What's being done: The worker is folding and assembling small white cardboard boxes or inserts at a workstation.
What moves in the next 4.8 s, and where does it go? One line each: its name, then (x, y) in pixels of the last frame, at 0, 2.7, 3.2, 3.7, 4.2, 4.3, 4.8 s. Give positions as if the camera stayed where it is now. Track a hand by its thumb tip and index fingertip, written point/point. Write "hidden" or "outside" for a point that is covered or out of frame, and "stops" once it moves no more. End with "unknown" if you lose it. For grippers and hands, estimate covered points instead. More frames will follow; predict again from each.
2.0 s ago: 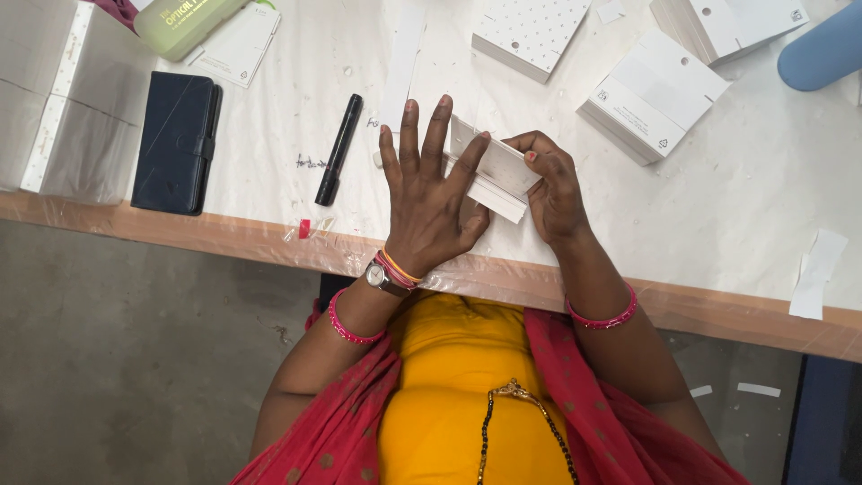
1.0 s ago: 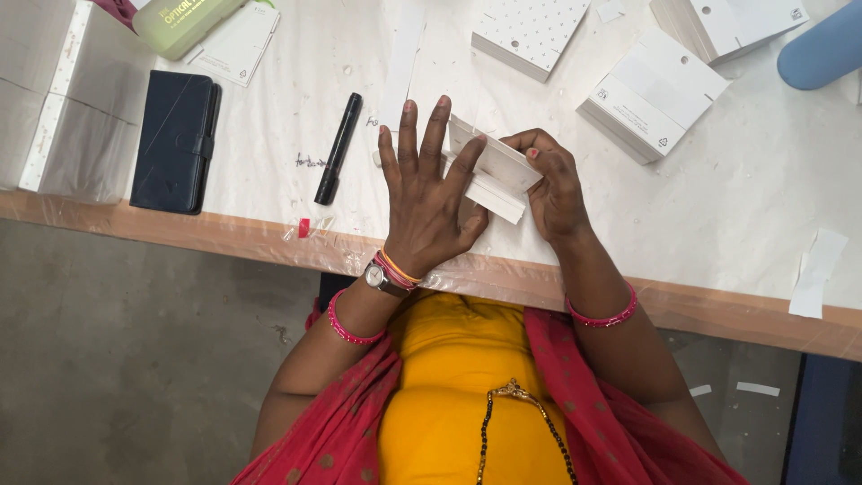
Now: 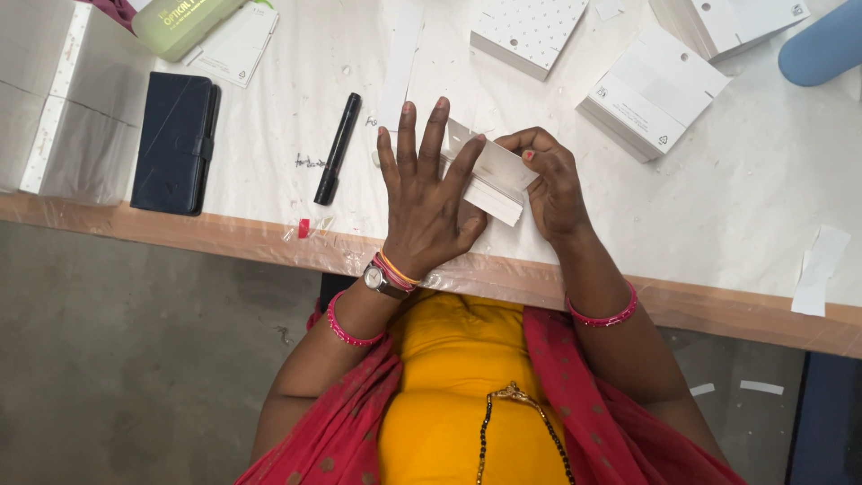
stack of white dotted cards: (494, 182) (501, 168) (505, 167) (506, 169) (506, 161) stops
left hand: (478, 211)/(481, 137) (474, 175)/(491, 148) (476, 174)/(492, 147) (476, 175)/(493, 148) (475, 170)/(493, 144) stops
right hand: (531, 154)/(505, 147) outside outside outside outside outside outside

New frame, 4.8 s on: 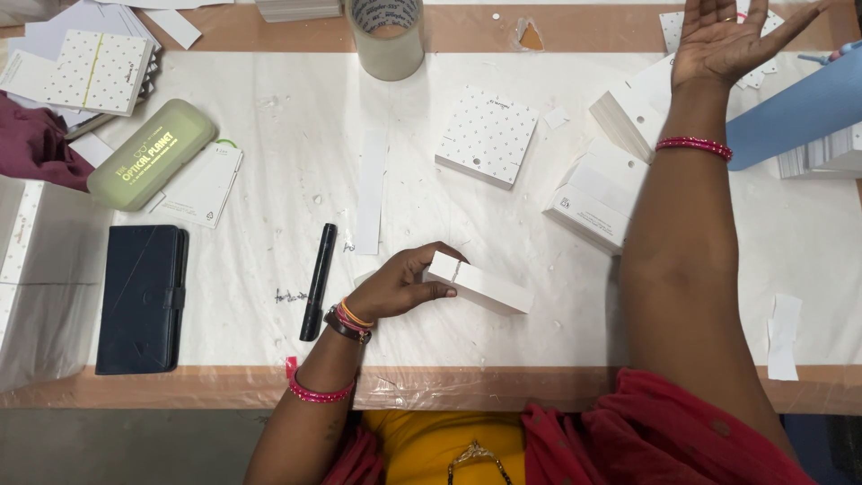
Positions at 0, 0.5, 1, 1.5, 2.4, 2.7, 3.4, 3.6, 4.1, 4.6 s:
stack of white dotted cards: (481, 284) (482, 283) (483, 283) (479, 286) (468, 289) (465, 285) (468, 279) (471, 291) (411, 296) (470, 298)
thin bunch of dotted cards: hidden hidden hidden hidden (691, 40) (582, 130) (480, 238) (484, 257) (502, 232) (483, 249)
left hand: (452, 292)/(466, 269) (454, 293)/(466, 268) (455, 292)/(468, 264) (453, 296)/(465, 264) (445, 298)/(457, 269) (442, 295)/(455, 265) (437, 291)/(444, 254) (441, 307)/(447, 266) (400, 321)/(387, 285) (440, 315)/(440, 278)
right hand: (817, 20)/outside (800, 12)/outside (789, 1)/outside unknown

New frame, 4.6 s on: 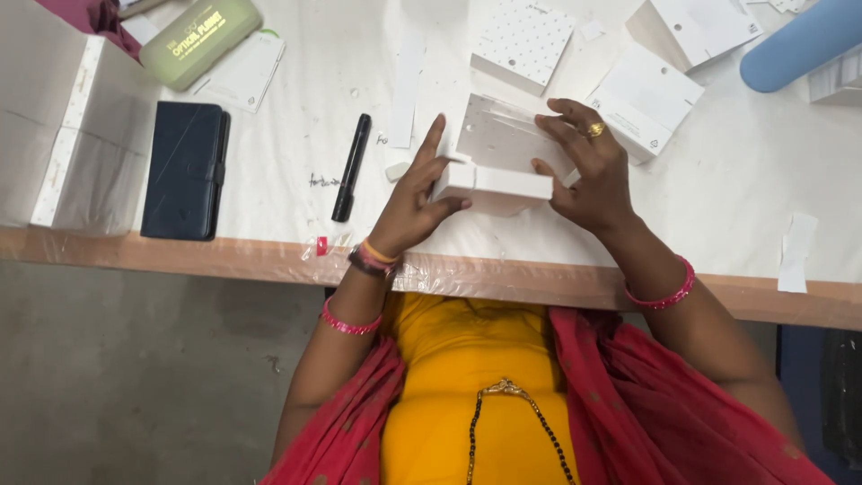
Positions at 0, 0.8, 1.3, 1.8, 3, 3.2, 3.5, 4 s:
thin bunch of dotted cards: (515, 136) (522, 145) (503, 146) (501, 142) (514, 152) stops
left hand: (467, 206)/(470, 169) (481, 205)/(489, 151) (470, 194)/(474, 164) (496, 195)/(475, 128) (496, 202)/(497, 133) stops
right hand: (537, 162)/(540, 123) (545, 156)/(556, 136) (544, 161)/(523, 161) (511, 184)/(515, 164) (553, 176)/(528, 149) stops

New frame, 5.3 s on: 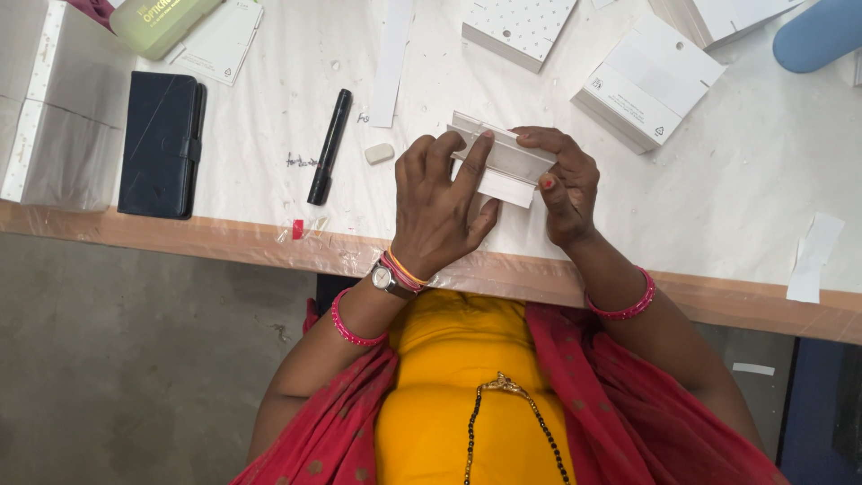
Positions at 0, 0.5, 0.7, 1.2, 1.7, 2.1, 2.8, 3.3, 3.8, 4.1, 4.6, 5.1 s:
stack of white dotted cards: (501, 187) (501, 188) (500, 188) (501, 182) (500, 180) (499, 182) (500, 186) (498, 186) (496, 189) (482, 181) (502, 191) (511, 190)
thin bunch of dotted cards: (504, 148) (504, 148) (502, 145) (503, 145) (503, 145) (503, 146) (504, 144) (503, 145) (537, 126) (689, 193) (704, 219) (704, 219)
left hand: (493, 203)/(488, 132) (492, 203)/(488, 132) (490, 203)/(482, 142) (495, 200)/(487, 133) (495, 199)/(489, 129) (494, 200)/(487, 130) (493, 200)/(485, 136) (492, 200)/(486, 132) (457, 185)/(473, 150) (459, 189)/(463, 155) (475, 207)/(470, 163) (475, 198)/(470, 159)
right hand: (548, 178)/(522, 143) (542, 175)/(522, 142) (542, 174)/(524, 139) (539, 177)/(523, 140) (536, 180)/(520, 144) (537, 181)/(520, 143) (536, 176)/(523, 137) (536, 177)/(523, 139) (574, 131)/(581, 97) (722, 203)/(749, 174) (519, 230)/(557, 166) (548, 207)/(559, 175)

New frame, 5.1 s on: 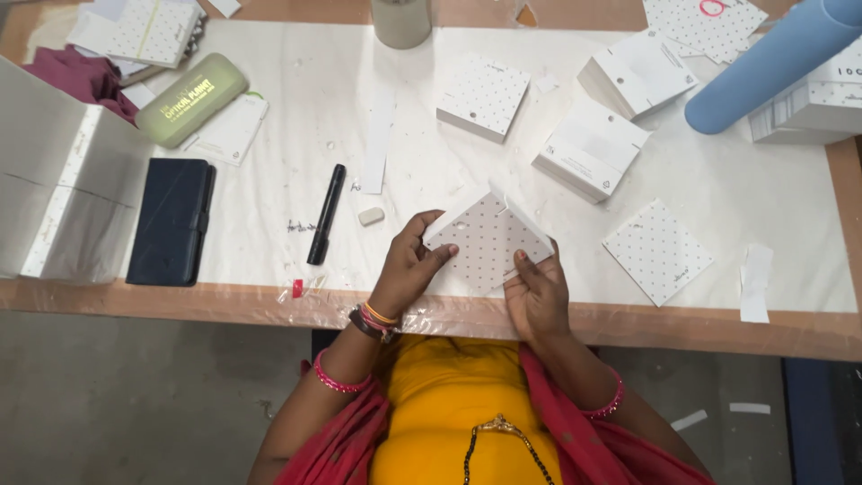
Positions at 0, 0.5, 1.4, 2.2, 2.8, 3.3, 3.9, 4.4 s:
stack of white dotted cards: (488, 240) (478, 244) (492, 77) (490, 89) (488, 160) (470, 191) (480, 219) (474, 221)
stack of white dotted cards: (482, 94) (482, 94) (482, 94) (480, 112) (474, 182) (457, 221) (465, 242) (455, 250)
left hand: (456, 248)/(450, 216) (442, 236)/(440, 201) (442, 142)/(425, 112) (475, 83)/(456, 87) (464, 206)/(441, 135) (455, 235)/(418, 164) (451, 249)/(431, 196) (443, 248)/(452, 194)
right hand: (521, 252)/(528, 225) (499, 248)/(503, 212) (508, 61)/(510, 42) (490, 101)/(524, 82) (487, 207)/(522, 153) (482, 241)/(518, 183) (493, 252)/(530, 197) (488, 265)/(525, 202)

